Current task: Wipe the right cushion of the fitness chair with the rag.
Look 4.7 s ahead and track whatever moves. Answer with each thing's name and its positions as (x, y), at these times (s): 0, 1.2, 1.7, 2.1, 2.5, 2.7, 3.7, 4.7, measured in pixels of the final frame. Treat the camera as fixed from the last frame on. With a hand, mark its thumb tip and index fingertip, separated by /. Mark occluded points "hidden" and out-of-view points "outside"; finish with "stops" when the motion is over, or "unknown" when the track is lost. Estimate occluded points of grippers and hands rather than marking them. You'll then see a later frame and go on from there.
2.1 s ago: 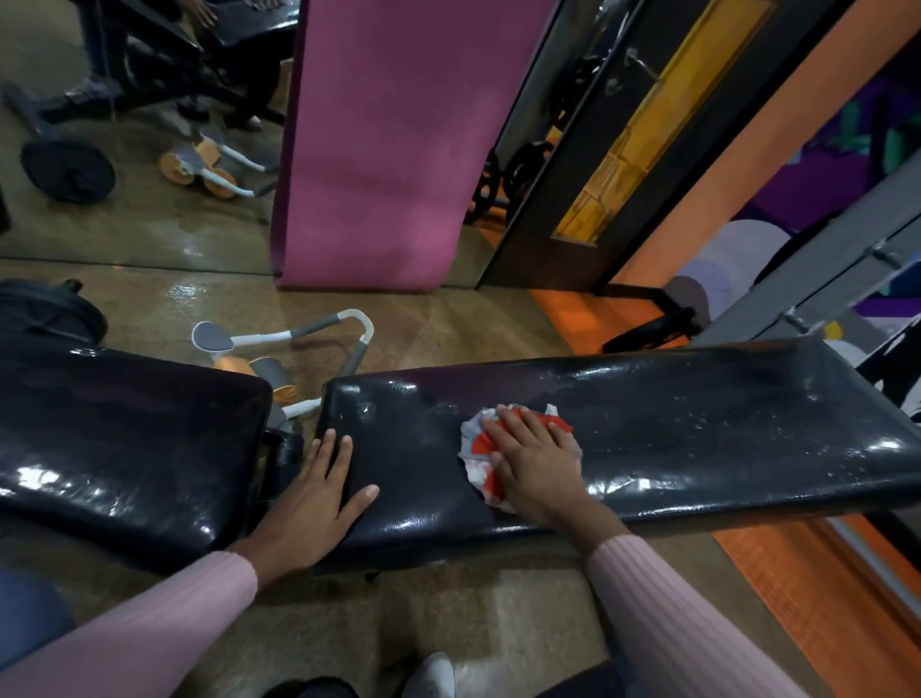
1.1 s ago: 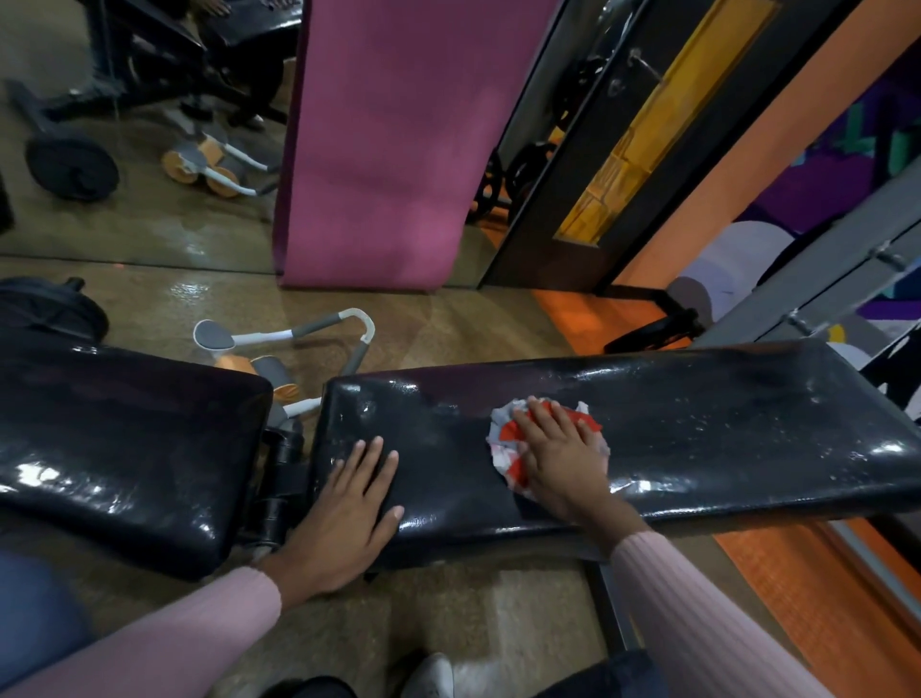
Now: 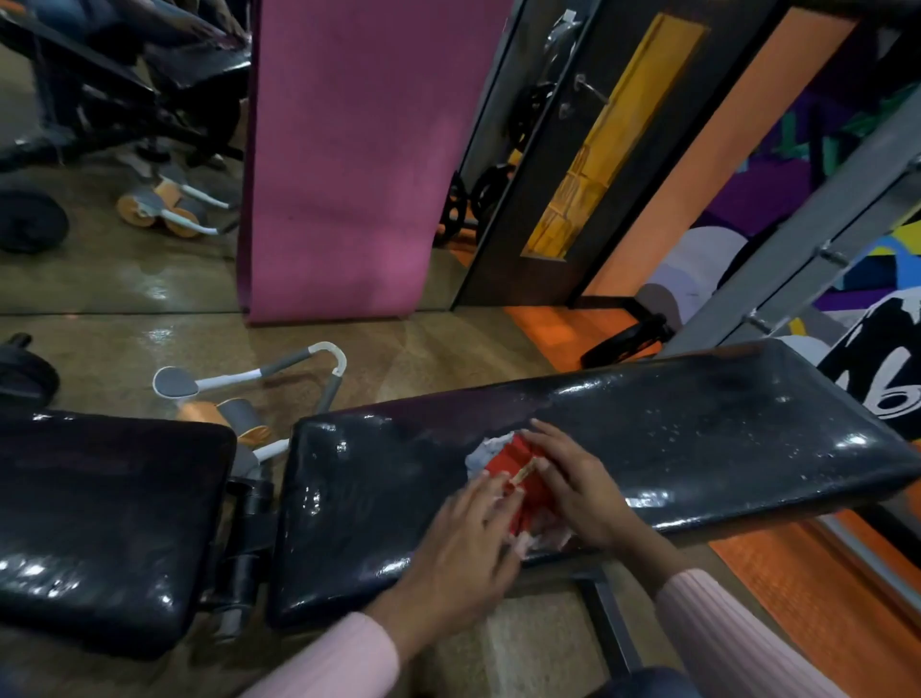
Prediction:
red and white rag: (518, 482) (535, 442) (546, 423) (525, 419) (560, 405) (537, 411) (566, 421) (629, 414)
left hand: (525, 539)/(519, 489) (570, 453)/(543, 428) (581, 425)/(560, 393) (557, 421)/(538, 388) (589, 405)/(572, 376) (567, 412)/(549, 381) (602, 432)/(581, 393) (663, 431)/(662, 391)
right hand: (537, 460)/(518, 432) (746, 412)/(750, 385) (741, 414)/(742, 385) (747, 411)/(748, 383) (748, 413)/(748, 384) (746, 413)/(744, 383) (748, 414)/(745, 384) (752, 416)/(739, 394)

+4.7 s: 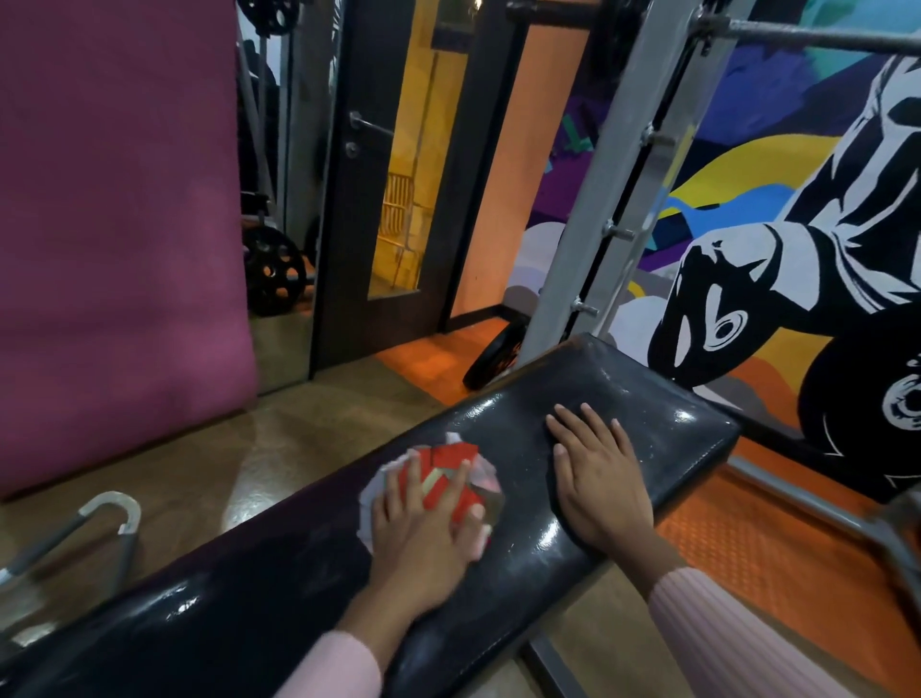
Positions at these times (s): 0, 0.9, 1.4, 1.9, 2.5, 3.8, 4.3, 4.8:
red and white rag: (432, 492) (458, 447) (468, 437) (463, 445) (453, 440) (546, 388) (592, 387) (583, 378)
left hand: (473, 499)/(463, 447) (489, 453)/(479, 414) (499, 441)/(486, 405) (494, 445)/(481, 408) (482, 442)/(469, 408) (576, 395)/(568, 364) (626, 394)/(620, 363) (621, 385)/(614, 357)
right hand: (561, 444)/(551, 415) (577, 433)/(559, 409) (655, 389)/(646, 370) (678, 394)/(668, 381) (678, 392)/(668, 375) (710, 388)/(689, 375) (701, 394)/(678, 384) (697, 391)/(690, 389)

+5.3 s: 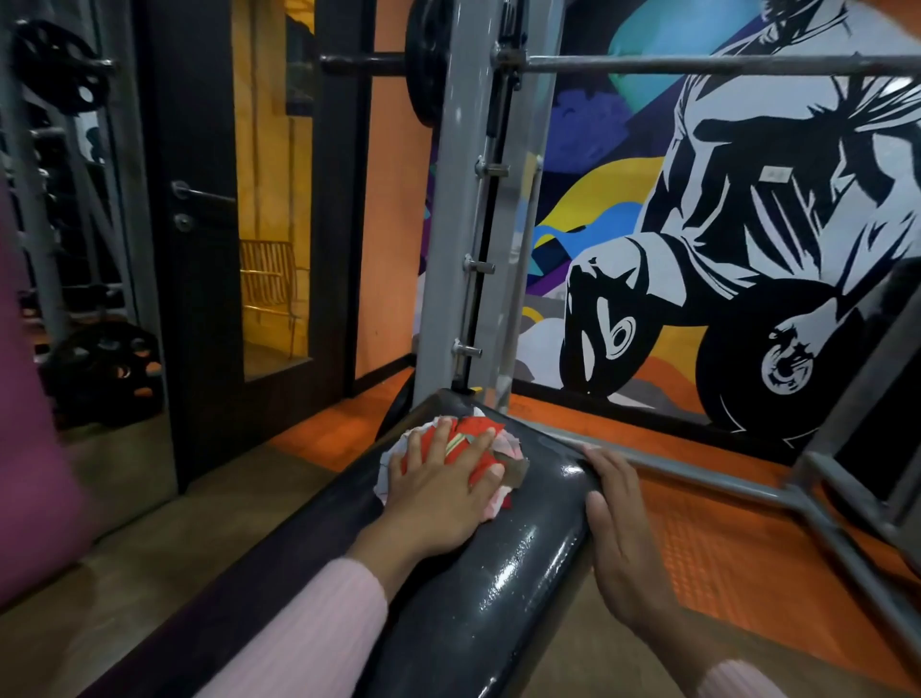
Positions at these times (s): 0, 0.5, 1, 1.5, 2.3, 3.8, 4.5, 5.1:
red and white rag: (453, 456) (461, 455) (433, 444) (516, 473) (530, 529) (591, 495) (538, 588) outside
left hand: (495, 461)/(490, 420) (504, 460)/(500, 420) (469, 447)/(462, 412) (565, 491)/(559, 440) (525, 446)/(536, 430) (458, 687)/(502, 600) outside outside
right hand: (592, 490)/(581, 446) (593, 522)/(609, 462) (594, 526)/(615, 467) (594, 529)/(608, 471) (519, 486)/(507, 437) (582, 496)/(633, 484) (523, 592)/(591, 582) outside

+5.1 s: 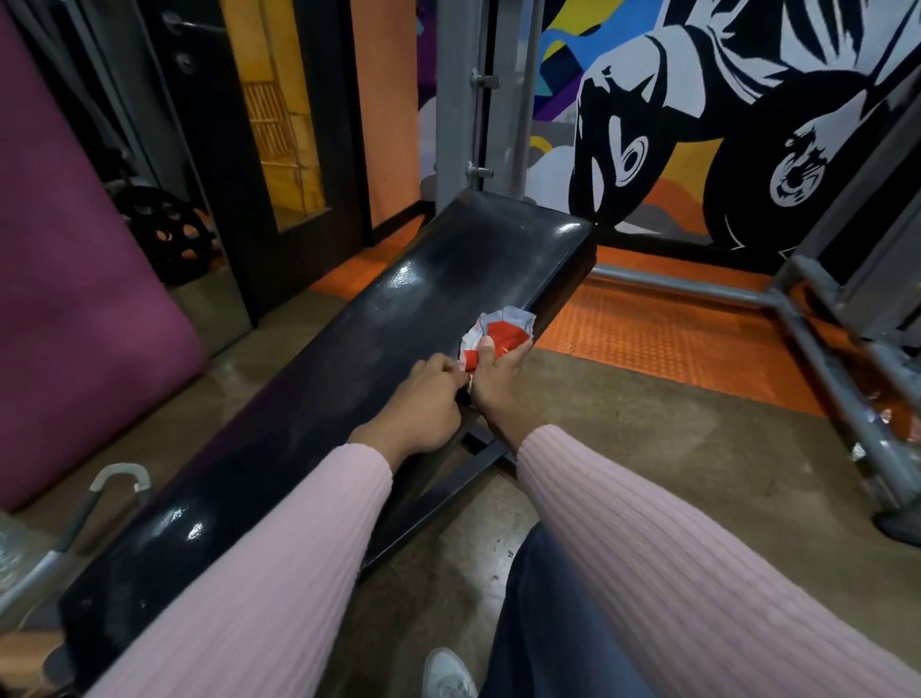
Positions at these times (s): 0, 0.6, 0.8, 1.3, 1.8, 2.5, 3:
red and white rag: (497, 338) (454, 392) (437, 413) (397, 459) (347, 526) outside outside
left hand: (449, 399)/(471, 380) (392, 459)/(431, 427) (365, 483)/(409, 452) (341, 532)/(357, 530) outside/(245, 628) outside outside
right hand: (490, 338)/(533, 338) (442, 390)/(492, 388) (418, 411)/(476, 408) (369, 462)/(440, 456) (326, 531)/(394, 521) outside outside

